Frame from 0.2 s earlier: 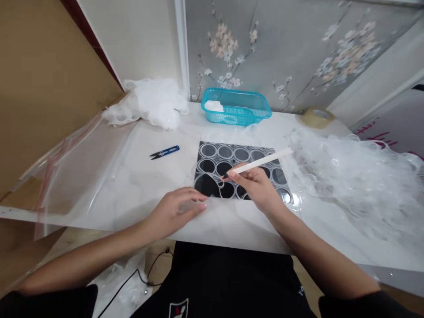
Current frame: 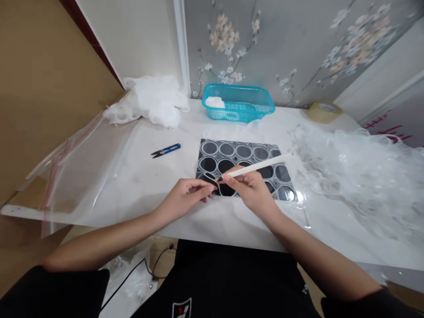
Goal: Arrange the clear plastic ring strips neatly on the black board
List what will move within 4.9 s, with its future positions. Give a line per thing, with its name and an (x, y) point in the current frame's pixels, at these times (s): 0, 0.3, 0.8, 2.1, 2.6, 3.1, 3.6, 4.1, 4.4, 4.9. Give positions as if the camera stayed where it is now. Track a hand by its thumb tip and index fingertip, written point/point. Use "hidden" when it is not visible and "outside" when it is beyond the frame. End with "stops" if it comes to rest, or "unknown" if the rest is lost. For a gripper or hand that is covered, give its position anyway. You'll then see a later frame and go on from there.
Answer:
white flat craft knife: (254, 167) (251, 179) (240, 193) (298, 175) (315, 120) (274, 127) (313, 87) (306, 117) (251, 152) (246, 161)
clear plastic ring sheet: (243, 162) (243, 162) (243, 162) (243, 162) (243, 162) (238, 159) (239, 138) (235, 148) (236, 152) (236, 152)
bunch of loose clear plastic rings: (211, 183) (210, 183) (208, 184) (264, 187) (287, 141) hidden hidden hidden hidden hidden
left hand: (215, 188)/(216, 192) (214, 186)/(213, 195) (211, 187)/(211, 193) (251, 175)/(247, 184) (214, 131)/(206, 118) (213, 133)/(209, 124) (213, 100)/(208, 104) (199, 127)/(202, 124) (210, 186)/(216, 183) (212, 191)/(216, 185)
right hand: (223, 176)/(222, 181) (218, 183)/(214, 189) (220, 183)/(211, 187) (284, 173)/(282, 176) (286, 124)/(285, 127) (260, 123)/(263, 126) (280, 105)/(283, 107) (284, 135)/(291, 136) (232, 159)/(227, 162) (221, 168)/(218, 167)

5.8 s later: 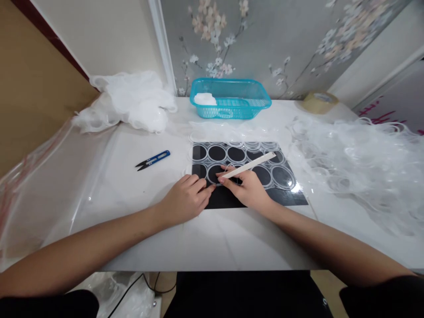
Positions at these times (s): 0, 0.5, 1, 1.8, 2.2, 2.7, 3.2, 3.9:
white flat craft knife: (246, 167) (234, 204) (279, 150) (317, 156) (305, 148) (271, 169) (265, 202) (303, 176)
bunch of loose clear plastic rings: hidden (224, 174) (241, 172) (278, 179) (274, 177) (267, 174) (262, 172) (275, 197)
left hand: (208, 193)/(213, 188) (210, 193)/(210, 192) (212, 194)/(218, 184) (251, 174)/(248, 176) (257, 215)/(246, 194) (250, 223)/(238, 191) (250, 223)/(241, 191) (253, 190)/(256, 175)
right hand: (220, 179)/(216, 180) (219, 191)/(211, 197) (249, 156)/(244, 162) (306, 162)/(291, 171) (287, 149)/(260, 162) (244, 178)/(238, 178) (243, 187)/(235, 187) (281, 182)/(274, 183)

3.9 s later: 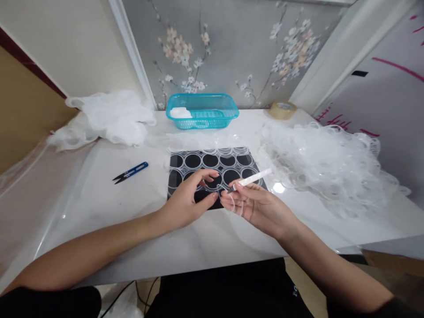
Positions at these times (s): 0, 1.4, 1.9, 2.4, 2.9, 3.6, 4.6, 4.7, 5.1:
white flat craft knife: (252, 178) (255, 171) (275, 165) (297, 159) (279, 162) (314, 133) (375, 145) (370, 139) (384, 139)
clear plastic ring sheet: (210, 162) (210, 162) (211, 163) (213, 160) (213, 162) (202, 168) stops
bunch of loose clear plastic rings: (232, 198) hidden hidden hidden hidden (254, 156) (290, 185) (289, 178) (295, 183)
left hand: (216, 194)/(219, 180) (231, 223)/(230, 194) (231, 230)/(230, 196) (242, 195)/(238, 182) (234, 137)/(228, 139) (246, 125)/(233, 132) (273, 146)/(266, 139) (269, 173)/(273, 153) (260, 167)/(264, 165)
right hand: (235, 184)/(231, 186) (232, 178)/(228, 179) (255, 152)/(248, 156) (262, 164)/(256, 167) (251, 172)/(246, 178) (280, 145)/(276, 149) (333, 136)/(333, 148) (333, 130)/(329, 142) (340, 132)/(345, 140)

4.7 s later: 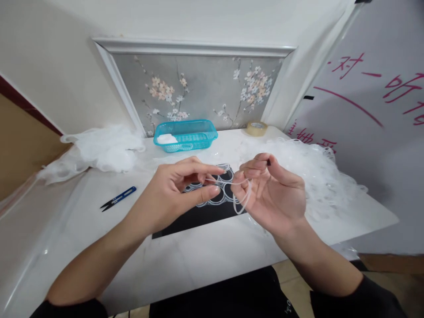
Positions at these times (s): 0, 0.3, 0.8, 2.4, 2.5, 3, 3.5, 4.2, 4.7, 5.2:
white flat craft knife: (268, 163) (270, 163) (262, 164) hidden hidden (111, 210) hidden hidden hidden hidden
blue thread snips: (119, 198) (119, 198) (119, 198) hidden (146, 185) (148, 186) (144, 201) (141, 202) (137, 203) (143, 199)
bunch of loose clear plastic rings: (237, 192) (239, 195) (237, 200) (91, 205) (93, 217) (103, 216) (109, 223) (108, 224) (109, 223) (112, 220)
left hand: (221, 189)/(223, 174) (215, 186)/(217, 184) (219, 209)/(207, 207) (83, 186)/(91, 210) (86, 189)/(91, 214) (89, 194)/(93, 220) (92, 198)/(103, 214) (94, 194)/(102, 213) stops
right hand: (263, 154)/(259, 163) (264, 156)/(264, 162) (261, 159)/(258, 165) (121, 203)/(127, 203) (126, 191)/(135, 194) (134, 190)/(136, 186) (130, 194)/(164, 218) (126, 196)/(163, 219) (120, 201)/(151, 225) (132, 191)/(151, 216)

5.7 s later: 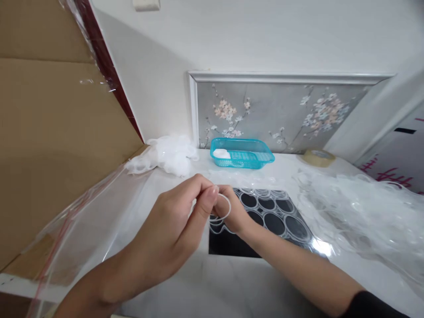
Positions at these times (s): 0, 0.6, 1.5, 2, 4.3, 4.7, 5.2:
blue thread snips: (238, 205) (236, 204) (235, 208) (232, 208) hidden (183, 187) (183, 187)
bunch of loose clear plastic rings: (219, 210) (220, 221) (220, 226) (220, 226) (222, 195) (263, 208) (287, 206)
left hand: (214, 192)/(214, 210) (211, 195)/(209, 213) (210, 193)/(210, 212) (210, 194)/(210, 210) (220, 175)/(214, 194) (265, 208)/(260, 197) (282, 205)/(276, 192)
right hand: (200, 188)/(212, 207) (236, 202)/(240, 234) (235, 200)/(236, 235) (236, 201)/(243, 241) (213, 175)/(209, 183) (269, 220)/(269, 204) (291, 217)/(281, 196)

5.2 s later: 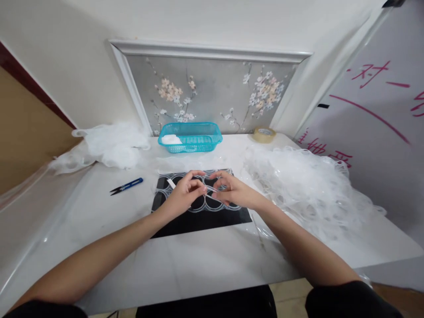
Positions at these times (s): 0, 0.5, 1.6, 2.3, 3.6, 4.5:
white flat craft knife: (175, 188) (184, 203) (259, 191) (258, 192) (263, 174) (259, 183)
bunch of loose clear plastic rings: (213, 188) (236, 194) hidden hidden hidden hidden
left hand: (209, 188)/(207, 177) (182, 199)/(186, 204) (236, 239)/(236, 217) (238, 241)/(237, 218) (233, 223)/(232, 214) (225, 201)/(227, 200)
right hand: (213, 198)/(209, 180) (231, 183)/(220, 182) (236, 202)/(236, 203) (237, 203)/(236, 203) (241, 181)/(239, 185) (238, 186)/(239, 193)

